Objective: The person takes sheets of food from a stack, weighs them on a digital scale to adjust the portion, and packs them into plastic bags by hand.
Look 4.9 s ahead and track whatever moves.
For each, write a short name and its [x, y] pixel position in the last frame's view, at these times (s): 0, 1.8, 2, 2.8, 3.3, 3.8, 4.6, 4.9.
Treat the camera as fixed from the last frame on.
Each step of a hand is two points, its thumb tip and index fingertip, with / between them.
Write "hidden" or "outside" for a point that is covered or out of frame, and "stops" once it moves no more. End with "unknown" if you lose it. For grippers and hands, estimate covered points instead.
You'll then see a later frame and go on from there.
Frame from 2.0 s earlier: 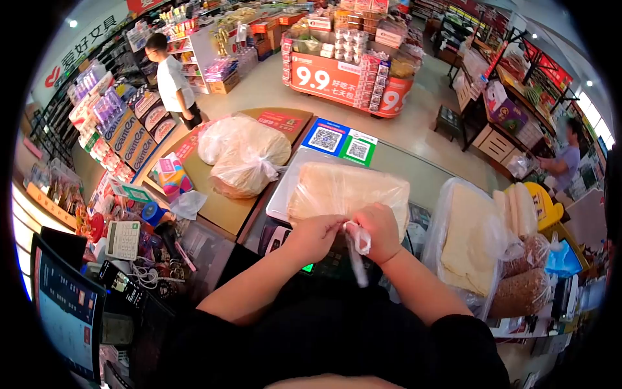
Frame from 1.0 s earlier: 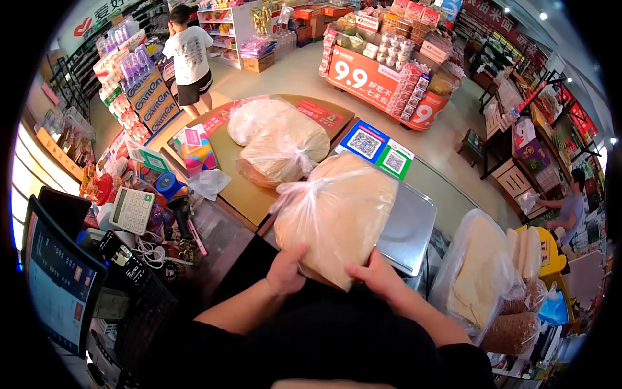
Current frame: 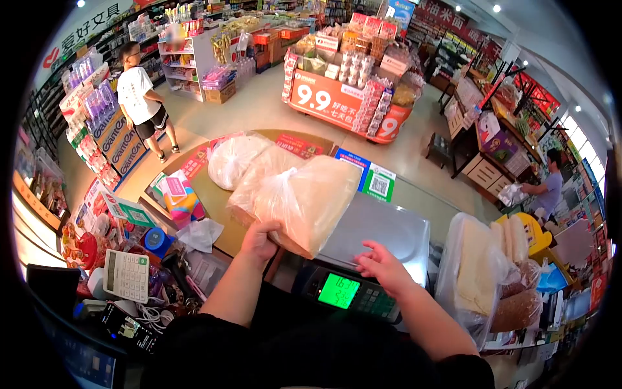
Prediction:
knotted plastic bag of tofu sheets: [304, 202] [268, 183] stops
large clear plastic bag: hidden [257, 349] [256, 348] [259, 345] [341, 337] [461, 307] [439, 315] [447, 311]
left hand: [277, 220]/[277, 205] [270, 357]/[271, 354] [255, 355]/[252, 356] [254, 355]/[252, 357] [351, 345]/[350, 341] [438, 334]/[436, 335] [413, 342]/[410, 339] [426, 342]/[425, 338]
right hand: [361, 260]/[363, 244] [434, 362]/[431, 363] [439, 367]/[435, 368] [409, 356]/[408, 356] [439, 349]/[436, 336] [461, 348]/[471, 327] [424, 345]/[416, 350] [440, 337]/[435, 341]

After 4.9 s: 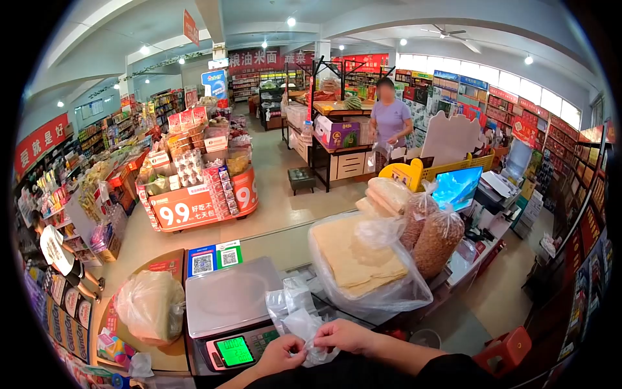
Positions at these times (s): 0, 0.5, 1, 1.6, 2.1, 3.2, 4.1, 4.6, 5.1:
large clear plastic bag: [299, 319] [309, 313] [313, 311] [314, 318] [313, 321] [304, 321] [200, 237] [231, 298] [237, 292]
left hand: [305, 352]/[300, 350] [313, 338]/[312, 334] [315, 338]/[308, 335] [309, 334]/[310, 337] [312, 337]/[312, 338] [244, 332]/[237, 322] [148, 313]/[145, 308] [186, 353]/[183, 340] [265, 308]/[264, 290]
right hand: [313, 341]/[315, 346] [316, 328]/[317, 334] [309, 334]/[316, 340] [309, 333]/[318, 341] [311, 330]/[317, 342] [356, 294]/[364, 299] [312, 281]/[295, 276] [342, 282]/[337, 278] [372, 233]/[376, 236]

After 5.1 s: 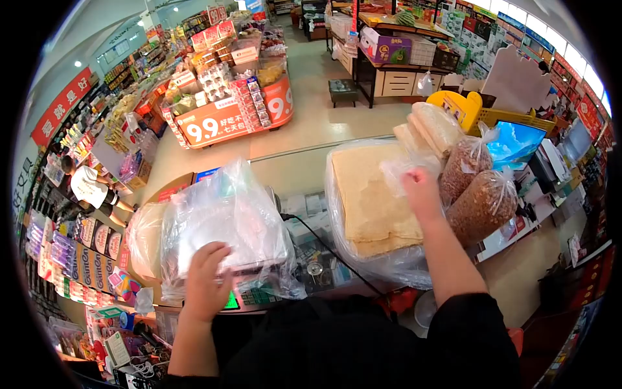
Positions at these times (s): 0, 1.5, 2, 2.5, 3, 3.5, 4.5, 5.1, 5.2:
small crumpled clear plastic bag: [408, 172] [426, 220] [435, 205] [407, 209] [404, 208] [399, 213] [433, 152] [437, 146] [411, 175]
bunch of pale yellow tofu sheets: [374, 199] [374, 199] [374, 199] [374, 199] [374, 199] [381, 189] [384, 158] [390, 150] [381, 164]
left hand: [229, 273]/[228, 252] [367, 271]/[373, 259] [365, 255]/[368, 243] [366, 260]/[361, 241] [361, 254]/[361, 250] [374, 232]/[372, 227] [361, 251]/[364, 245] stops
right hand: [400, 181]/[405, 186] [398, 253]/[408, 231] [415, 236]/[420, 220] [392, 251]/[392, 228] [388, 250]/[389, 226] [383, 240]/[386, 226] [408, 185]/[411, 177] [420, 182]/[412, 168] [404, 209]/[398, 191]

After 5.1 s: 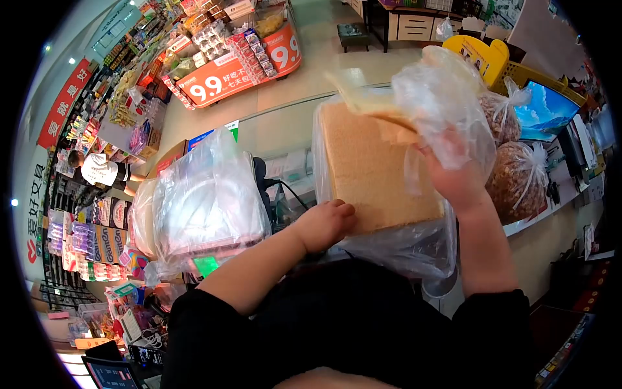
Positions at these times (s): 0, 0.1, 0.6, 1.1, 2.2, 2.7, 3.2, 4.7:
small crumpled clear plastic bag: [445, 105] [410, 141] [392, 167] [391, 190] [431, 127] [398, 182] [395, 152] [420, 204]
bunch of pale yellow tofu sheets: [384, 105] [374, 121] [376, 144] [377, 152] [381, 124] [377, 152] [376, 147] [382, 151]
left hand: [345, 229]/[349, 221] [344, 233]/[349, 226] [360, 200]/[361, 193] [355, 219]/[354, 214] [353, 219]/[356, 212] [354, 208]/[354, 200] [346, 228]/[349, 222] [360, 200]/[357, 195]
right hand: [416, 155]/[405, 135] [395, 187]/[388, 163] [391, 189]/[391, 184] [379, 227]/[381, 208] [411, 160]/[412, 144] [381, 219]/[382, 201] [393, 187]/[393, 172] [389, 225]/[392, 200]

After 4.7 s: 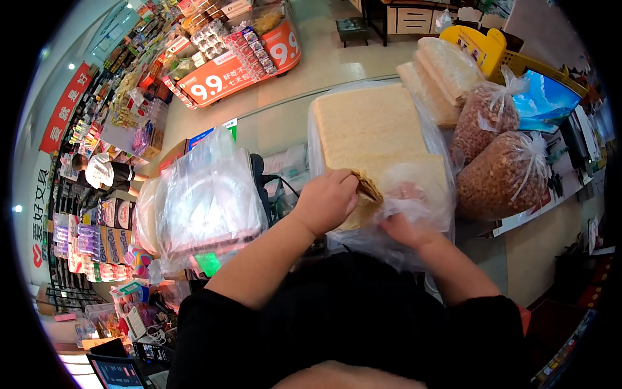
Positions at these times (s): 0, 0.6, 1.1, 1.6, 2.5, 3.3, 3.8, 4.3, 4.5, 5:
small crumpled clear plastic bag: [416, 196] [406, 184] [442, 145] [405, 209] [436, 163] [444, 160] [402, 216] [440, 170] [403, 220] [445, 157]
bunch of pale yellow tofu sheets: [377, 144] [368, 141] [360, 115] [368, 141] [365, 123] [370, 122] [372, 146] [367, 128] [375, 149] [372, 114]
left hand: [353, 193]/[350, 188] [343, 222]/[343, 216] [341, 207]/[344, 199] [352, 193]/[355, 182] [352, 207]/[354, 197] [347, 216]/[351, 208] [350, 207]/[351, 199] [345, 221]/[346, 216] stops
right hand: [385, 218]/[388, 193] [388, 196]/[380, 178] [405, 152]/[402, 141] [385, 208]/[381, 203] [414, 162]/[415, 155] [404, 166]/[404, 155] [379, 218]/[381, 199] [398, 172]/[401, 171] [380, 216]/[384, 199] [405, 158]/[407, 149]

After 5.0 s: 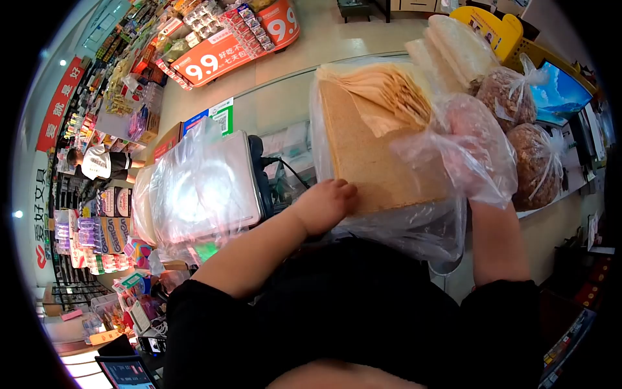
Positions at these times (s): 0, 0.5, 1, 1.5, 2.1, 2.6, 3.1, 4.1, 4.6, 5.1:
large clear plastic bag: [199, 190] [199, 190] [172, 222] [177, 218] [239, 254] stops
small crumpled clear plastic bag: [468, 149] [415, 200] [543, 70] hidden [221, 193] [229, 196] [247, 198] [412, 190] [421, 183] [516, 300]
bunch of pale yellow tofu sheets: [387, 95] [387, 122] [426, 22] [297, 103] [200, 198] [204, 193] [186, 204] [200, 197] stops
left hand: [350, 207]/[351, 202] [366, 181]/[367, 169] [211, 216]/[192, 203] [226, 239]/[219, 214] [143, 224]/[153, 211] [159, 225]/[159, 208] [198, 260]/[184, 238] [328, 223]/[326, 212] [330, 212]/[328, 208] [377, 243]/[382, 249]
right hand: [424, 146]/[426, 137] [388, 195]/[395, 188] [459, 76]/[461, 67] outside [214, 206]/[207, 204] [219, 206]/[217, 204] [241, 201]/[233, 189] [390, 202]/[398, 196] [406, 190]/[402, 180] [525, 298]/[527, 281]

